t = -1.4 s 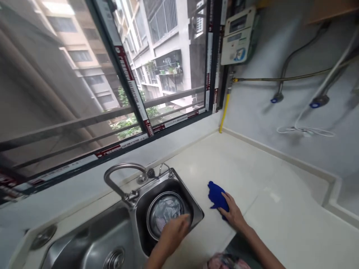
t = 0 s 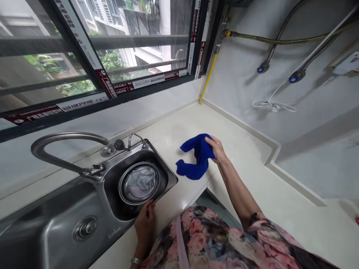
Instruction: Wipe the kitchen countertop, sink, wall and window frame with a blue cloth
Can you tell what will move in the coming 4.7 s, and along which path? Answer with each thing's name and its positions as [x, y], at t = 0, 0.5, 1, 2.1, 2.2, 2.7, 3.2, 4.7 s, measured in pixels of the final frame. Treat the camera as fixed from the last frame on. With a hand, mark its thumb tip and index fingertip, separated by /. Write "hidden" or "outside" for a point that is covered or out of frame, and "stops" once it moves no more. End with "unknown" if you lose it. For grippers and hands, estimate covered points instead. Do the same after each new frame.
blue cloth: [199, 157] [196, 147] [184, 160] [194, 130] [197, 128] [190, 160] [196, 161] [205, 173]
left hand: [150, 207]/[151, 201] [170, 180]/[167, 170] [178, 162]/[186, 163] [169, 124]/[165, 124] [170, 127]/[166, 126] [156, 182]/[154, 181] [119, 217]/[117, 215] unknown
right hand: [204, 139]/[204, 139] [199, 125]/[198, 129] [189, 134]/[191, 144] [219, 113]/[217, 110] [222, 119]/[220, 114] [208, 166]/[207, 159] [188, 163]/[188, 153] [201, 175]/[196, 167]

